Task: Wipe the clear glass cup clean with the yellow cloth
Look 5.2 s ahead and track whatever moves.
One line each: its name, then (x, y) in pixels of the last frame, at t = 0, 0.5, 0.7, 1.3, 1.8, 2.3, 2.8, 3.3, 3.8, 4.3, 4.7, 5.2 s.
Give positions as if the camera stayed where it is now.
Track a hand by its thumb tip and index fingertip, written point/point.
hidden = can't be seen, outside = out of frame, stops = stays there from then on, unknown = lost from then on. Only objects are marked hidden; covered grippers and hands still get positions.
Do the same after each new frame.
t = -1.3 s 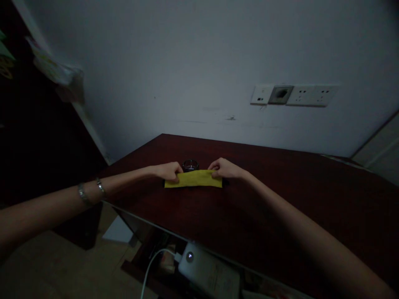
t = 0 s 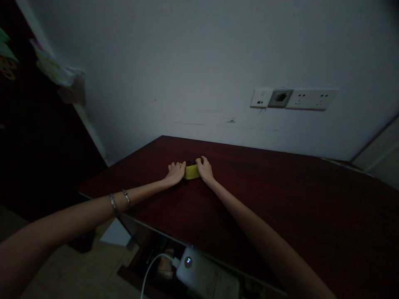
clear glass cup: (191, 164) (193, 163) (200, 162) (260, 173) (268, 176) (268, 177) (265, 177) (267, 180) (267, 180) (267, 180) (267, 180) (263, 178)
yellow cloth with black trim: (192, 172) (193, 171) (199, 171) (251, 182) (258, 185) (256, 185) (256, 186) (253, 185) (295, 156) (296, 159) (307, 166) (302, 173)
left hand: (185, 164)/(185, 165) (185, 159)/(189, 162) (192, 157)/(196, 161) (243, 163)/(246, 166) (251, 167)/(254, 170) (250, 167)/(253, 171) (246, 166)/(250, 171) (237, 150)/(239, 151) (295, 144)/(289, 135) (287, 150)/(287, 147) (259, 171)/(249, 155) (260, 192)/(249, 172)
right hand: (196, 160)/(198, 157) (195, 158)/(197, 157) (205, 156)/(203, 156) (265, 167)/(255, 165) (271, 171)/(261, 171) (269, 170)/(259, 171) (265, 168)/(262, 166) (268, 186)/(266, 183) (305, 146)/(299, 146) (294, 157)/(294, 149) (305, 163)/(305, 162) (301, 170)/(301, 169)

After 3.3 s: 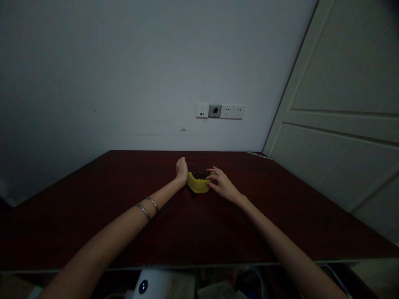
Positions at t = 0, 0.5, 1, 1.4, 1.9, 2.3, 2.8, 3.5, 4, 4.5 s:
yellow cloth with black trim: (198, 185) (216, 156) (218, 158) (229, 162) (228, 167) (222, 168) (207, 169) (205, 170) (202, 175) (204, 171)
left hand: (185, 157)/(187, 157) (215, 148)/(212, 141) (212, 153)/(213, 150) (201, 172)/(195, 160) (205, 189)/(198, 175) (206, 187)/(199, 175) (210, 181)/(201, 167) (208, 183)/(199, 168) stops
right hand: (207, 183)/(206, 181) (220, 148)/(219, 148) (216, 157)/(218, 151) (227, 160)/(228, 159) (227, 165)/(228, 165) (223, 168)/(223, 160) (212, 175)/(204, 172) (212, 175)/(202, 177) (208, 183)/(204, 181) (208, 171)/(207, 174)

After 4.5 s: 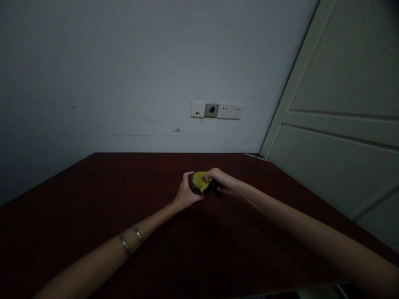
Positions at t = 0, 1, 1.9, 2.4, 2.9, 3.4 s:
clear glass cup: (196, 184) (193, 176) (188, 185) (191, 180) (189, 179) (186, 178)
yellow cloth with black trim: (201, 181) (205, 166) (196, 181) (193, 184) (195, 187) (194, 181)
left hand: (205, 194)/(194, 174) (183, 164)/(199, 172) (189, 171)/(196, 179) (187, 170)/(191, 176) unknown
right hand: (206, 181)/(206, 185) (217, 175)/(204, 163) (200, 190)/(191, 185) (201, 197)/(195, 193) (199, 190)/(196, 191) (197, 183)/(195, 183)

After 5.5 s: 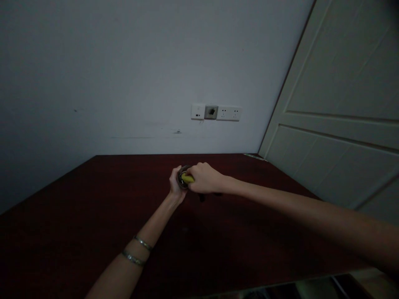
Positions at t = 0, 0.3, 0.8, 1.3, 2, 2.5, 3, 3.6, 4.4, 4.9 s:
clear glass cup: (184, 177) (185, 178) (191, 182) (193, 187) (194, 191) (190, 186) (187, 180) (193, 190) (190, 185) (188, 181)
yellow cloth with black trim: (188, 179) (190, 180) (196, 170) (195, 175) (201, 180) (195, 175) (192, 182) (196, 167) (197, 183) (190, 185)
left hand: (180, 166)/(184, 171) (181, 167)/(186, 172) (185, 171)/(198, 175) (191, 173)/(202, 183) (195, 176)/(204, 191) unknown
right hand: (193, 184)/(190, 185) (191, 179)/(192, 181) (203, 169)/(197, 171) (209, 182)/(194, 180) (206, 192)/(194, 195) (198, 190)/(191, 183) (192, 182)/(194, 186) (210, 176)/(194, 170) (198, 198)/(189, 191) (193, 193)/(190, 192)

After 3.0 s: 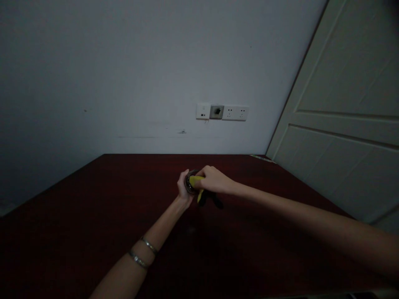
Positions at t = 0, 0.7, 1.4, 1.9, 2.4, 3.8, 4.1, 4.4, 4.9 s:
clear glass cup: (192, 182) (198, 192) (195, 187) (193, 183) (191, 182) (187, 179) (189, 177) (190, 176) (194, 170)
yellow cloth with black trim: (198, 184) (202, 170) (203, 186) (196, 187) (201, 180) (194, 179) (206, 177) (212, 162) (200, 159)
left hand: (188, 170)/(193, 176) (200, 178)/(209, 195) unknown
right hand: (197, 185)/(200, 189) (216, 179)/(199, 173) (203, 201)/(195, 193) (199, 195)/(195, 195) (209, 181)/(203, 180) (204, 190)/(188, 173) (211, 185)/(200, 164) (217, 169)/(206, 152) (208, 167)/(196, 156)

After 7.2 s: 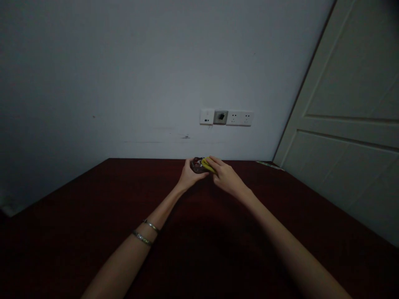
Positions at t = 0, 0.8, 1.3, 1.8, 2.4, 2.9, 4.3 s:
clear glass cup: (199, 166) (204, 167) (205, 168) (202, 165) (201, 163) (206, 159) (201, 161)
yellow cloth with black trim: (208, 165) (216, 165) (216, 163) (212, 161) (200, 173) (231, 152) (210, 158)
left hand: (208, 175)/(199, 160) (210, 178)/(200, 158) (213, 179)/(203, 160) (212, 174)/(199, 158) (207, 171)/(197, 158) (215, 170)/(202, 153) (211, 169)/(198, 155)
right hand: (217, 172)/(204, 158) (218, 170)/(211, 156) (221, 170)/(209, 155) (220, 169)/(206, 157) (211, 180)/(193, 170) (233, 157)/(227, 141) (219, 167)/(207, 153)

